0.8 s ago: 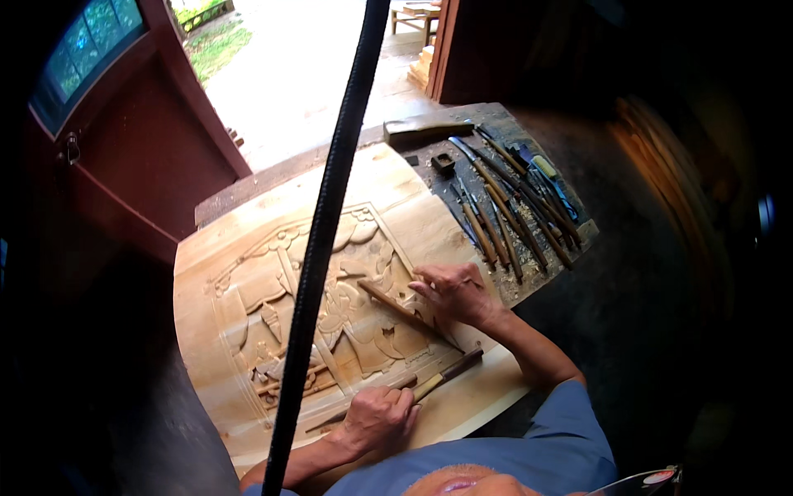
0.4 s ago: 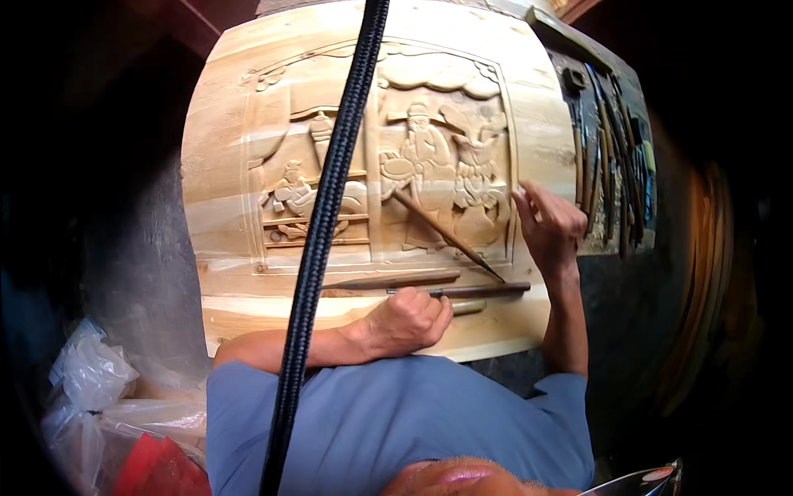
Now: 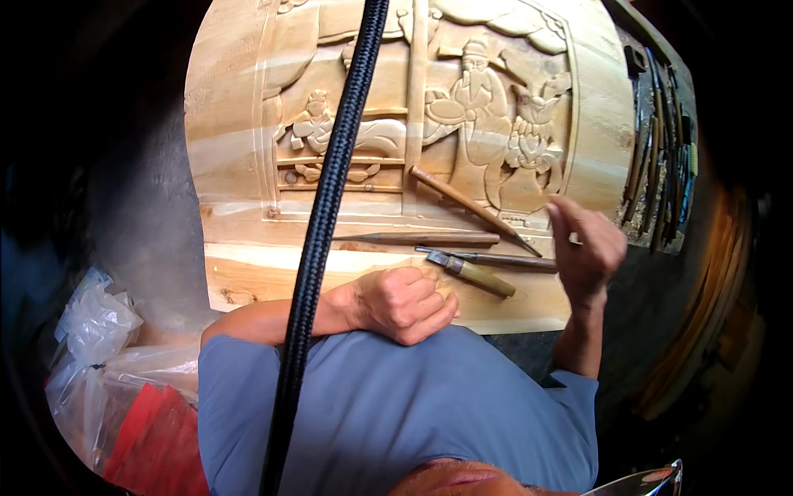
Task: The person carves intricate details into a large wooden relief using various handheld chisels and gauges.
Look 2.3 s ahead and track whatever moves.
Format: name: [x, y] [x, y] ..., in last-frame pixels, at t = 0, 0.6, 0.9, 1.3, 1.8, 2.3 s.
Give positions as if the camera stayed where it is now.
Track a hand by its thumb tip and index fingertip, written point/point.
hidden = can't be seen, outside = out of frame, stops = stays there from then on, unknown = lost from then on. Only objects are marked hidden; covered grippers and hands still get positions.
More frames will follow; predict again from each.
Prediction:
long chisel with a light brown wooden handle: [477, 211] [477, 211] [477, 211] [476, 212] [477, 234] [494, 232]
left hand: [454, 303]/[451, 293] [312, 232]/[306, 203] [426, 197]/[443, 174] [414, 205]/[440, 183] [418, 237]/[420, 218] [472, 193]/[472, 183]
right hand: [557, 202]/[562, 196] [588, 276]/[606, 240] [519, 244]/[523, 241] [504, 265]/[511, 257] [503, 259]/[514, 258] [611, 199]/[613, 205]

